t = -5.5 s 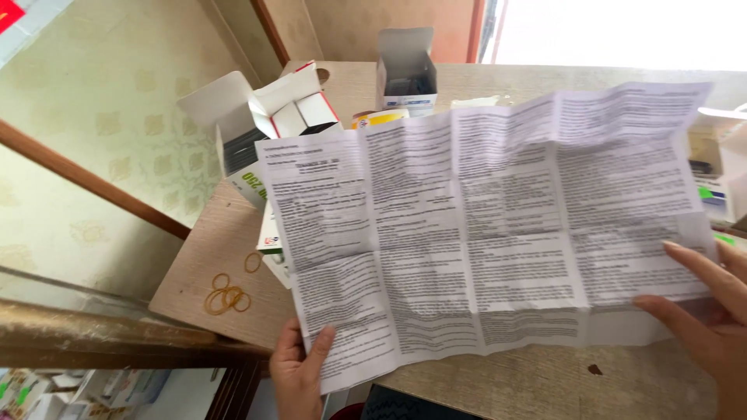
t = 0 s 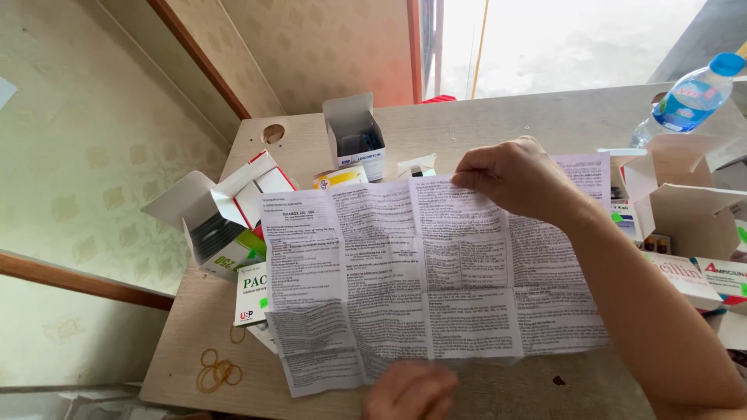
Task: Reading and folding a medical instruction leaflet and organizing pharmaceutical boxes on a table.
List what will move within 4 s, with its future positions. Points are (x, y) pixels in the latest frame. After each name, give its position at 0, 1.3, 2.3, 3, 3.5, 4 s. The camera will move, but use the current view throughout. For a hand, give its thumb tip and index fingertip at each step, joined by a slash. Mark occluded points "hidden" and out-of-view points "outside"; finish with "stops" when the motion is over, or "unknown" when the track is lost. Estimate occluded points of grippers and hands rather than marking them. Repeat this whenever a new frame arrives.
white printed instruction leaflet: (438, 274) (428, 274) (436, 278) (382, 362) (362, 407) (410, 326)
left hand: (451, 384)/(448, 359) (439, 362)/(431, 346) (296, 343)/(277, 325) (248, 356)/(244, 339) (224, 398)/(230, 408) (133, 315)/(112, 263)
right hand: (454, 182)/(456, 181) (453, 186)/(457, 185) (486, 237)/(478, 225) (573, 375)/(550, 338) (519, 411)/(503, 374) (479, 345)/(462, 332)

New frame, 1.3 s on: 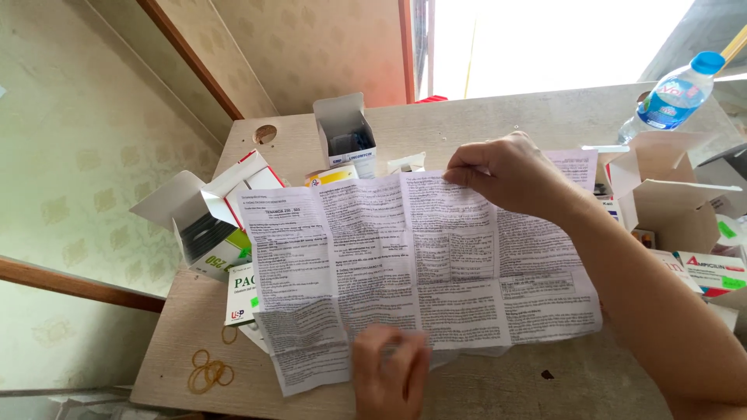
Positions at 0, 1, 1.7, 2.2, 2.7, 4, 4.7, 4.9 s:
white printed instruction leaflet: (423, 266) (431, 270) (376, 355) (357, 399) (405, 318) (452, 231) (380, 254) (405, 245)
left hand: (434, 354)/(426, 338) (290, 337)/(271, 320) (243, 351)/(238, 334) (217, 392)/(224, 403) (121, 307)/(98, 254) (423, 320)/(382, 245) (398, 288)/(396, 260) (391, 287)/(385, 251)
right hand: (446, 178)/(451, 177) (479, 227)/(471, 215) (566, 363)/(543, 327) (513, 401)/(497, 365) (473, 336)/(457, 324) (502, 262)/(485, 258) (445, 309)/(444, 239) (430, 310)/(422, 269)

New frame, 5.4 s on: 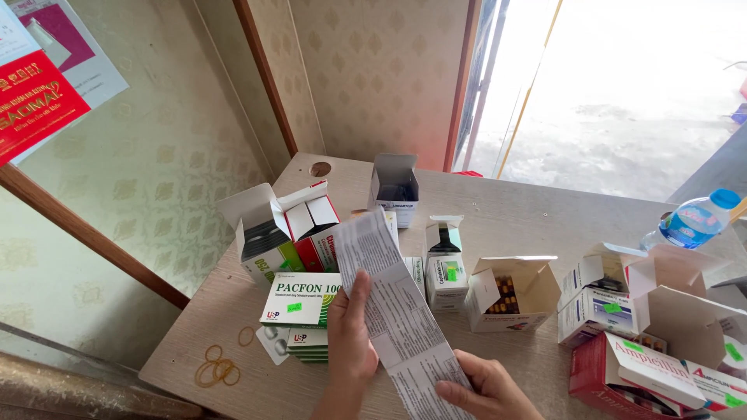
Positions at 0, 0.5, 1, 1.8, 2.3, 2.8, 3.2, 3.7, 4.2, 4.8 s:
white printed instruction leaflet: (400, 321) (446, 324) (400, 324) (474, 322) (449, 380) (440, 372) (448, 374) (457, 387) (484, 368) (543, 277)
left hand: (364, 283)/(376, 285) (429, 349)/(428, 321) (365, 314)/(379, 305) (443, 410)/(456, 382) (425, 365)/(436, 312) (425, 349)/(408, 300) (429, 356)/(420, 308) (443, 384)/(446, 354) (469, 395)/(479, 391) (494, 326)/(488, 289)
right hand: (440, 385)/(430, 371) (460, 354)/(451, 329) (448, 417)/(449, 374) (512, 381)/(486, 330) (479, 414)/(458, 397) (477, 398)/(483, 356) (471, 405)/(461, 382) (494, 365)/(475, 344) (513, 396)/(486, 355) (543, 288)/(560, 279)

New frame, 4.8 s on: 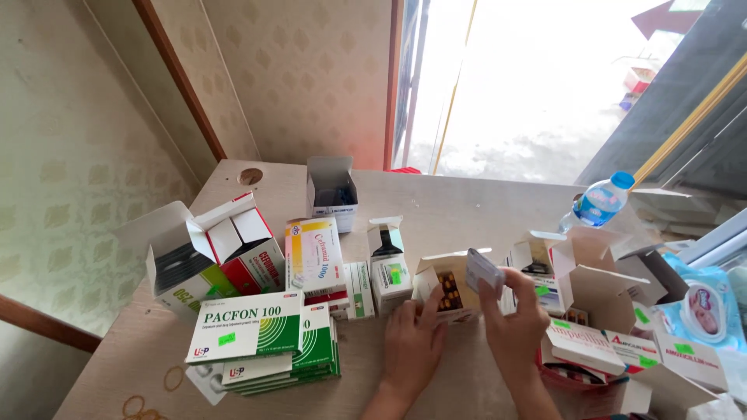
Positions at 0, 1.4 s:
white printed instruction leaflet: (484, 272) (469, 283)
left hand: (444, 326)/(435, 290) (442, 324)/(421, 285)
right hand: (485, 283)/(500, 272) (465, 298)/(480, 270)

